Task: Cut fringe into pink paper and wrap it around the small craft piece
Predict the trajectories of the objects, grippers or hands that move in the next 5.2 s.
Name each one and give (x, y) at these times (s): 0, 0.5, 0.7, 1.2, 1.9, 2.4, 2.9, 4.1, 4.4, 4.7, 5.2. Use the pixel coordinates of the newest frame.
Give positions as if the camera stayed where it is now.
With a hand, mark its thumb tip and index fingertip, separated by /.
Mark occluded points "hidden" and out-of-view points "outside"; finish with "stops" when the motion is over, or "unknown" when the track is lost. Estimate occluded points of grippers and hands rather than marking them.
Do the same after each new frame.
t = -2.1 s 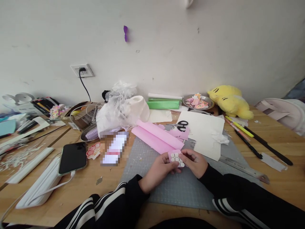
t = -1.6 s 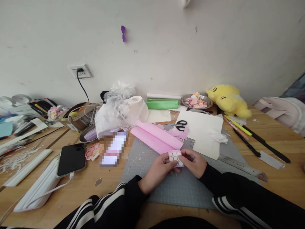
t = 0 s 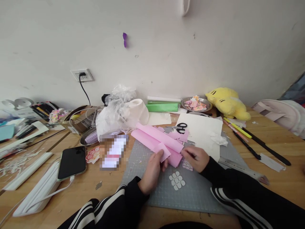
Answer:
small pink paper piece: (163, 151) (166, 151) (166, 150) (164, 146) (162, 144) (159, 143) (167, 148) (164, 150) stops
black-handled scissors: (181, 129) (181, 129) (183, 130) (196, 121) (187, 134) (182, 164) (179, 170) stops
left hand: (163, 149)/(167, 165) (167, 150)/(169, 164) (166, 150)/(167, 164) (165, 150)/(168, 160) (163, 149)/(165, 160) (158, 147)/(161, 158) (169, 153)/(169, 163) (166, 154)/(169, 165) (165, 154)/(169, 164) (168, 155)/(171, 165) (169, 154)/(171, 165)
right hand: (182, 151)/(183, 158) (182, 131)/(181, 127) (184, 131)/(184, 129) (194, 119)/(194, 121) (193, 134)/(180, 144) (186, 163)/(175, 181) (181, 180)/(174, 181) (183, 179)/(174, 182) (179, 178)/(174, 183) (178, 178)/(174, 182) (175, 183)/(175, 183)

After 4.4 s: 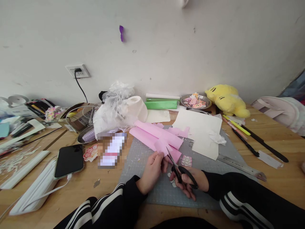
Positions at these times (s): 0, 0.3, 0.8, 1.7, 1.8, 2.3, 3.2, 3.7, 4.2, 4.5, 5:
left hand: (163, 152)/(168, 162) (166, 153)/(169, 162) (167, 151)/(169, 163) (168, 152)/(170, 164) (168, 152)/(170, 164) (168, 152)/(171, 163) (169, 152)/(172, 165) (171, 153)/(172, 164) (170, 155)/(172, 166) (168, 152)/(172, 163) (172, 155)/(172, 165)
right hand: (177, 176)/(172, 180) (176, 176)/(172, 180) (174, 181)/(173, 181) (174, 178)/(174, 180) (174, 178)/(174, 181) (179, 177)/(172, 178) (178, 183)/(171, 180) (176, 188)/(171, 180) (176, 187)/(171, 180) (176, 186)/(171, 180) (176, 195)/(172, 180)

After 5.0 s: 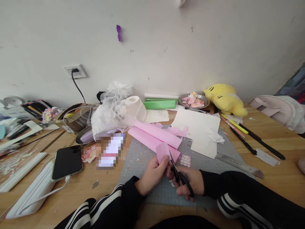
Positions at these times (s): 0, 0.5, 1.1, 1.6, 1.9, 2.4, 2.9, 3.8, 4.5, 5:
left hand: (170, 155)/(171, 165) (168, 154)/(171, 169) (169, 154)/(171, 165) (165, 151)/(170, 164) (168, 154)/(168, 167) (169, 154)/(166, 168) (167, 153)/(170, 166) (169, 154)/(170, 168) (170, 156)/(170, 168) (168, 155)/(169, 166)
right hand: (175, 194)/(171, 179) (179, 189)/(170, 178) (174, 190)/(172, 178) (177, 182)/(170, 180) (177, 182)/(171, 180) (174, 183)/(175, 182) (177, 181)/(173, 181) (175, 181)/(174, 181) (174, 183)/(174, 182) (176, 180)/(174, 181)

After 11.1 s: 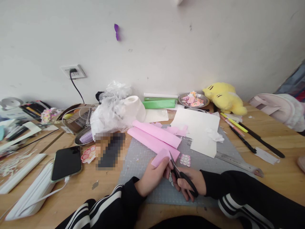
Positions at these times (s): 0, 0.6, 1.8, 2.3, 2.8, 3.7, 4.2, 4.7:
left hand: (170, 156)/(172, 169) (170, 157)/(172, 171) (170, 156)/(171, 172) (170, 156)/(170, 170) (168, 154)/(170, 168) (169, 156)/(168, 174) (166, 154)/(170, 171) (169, 156)/(170, 172)

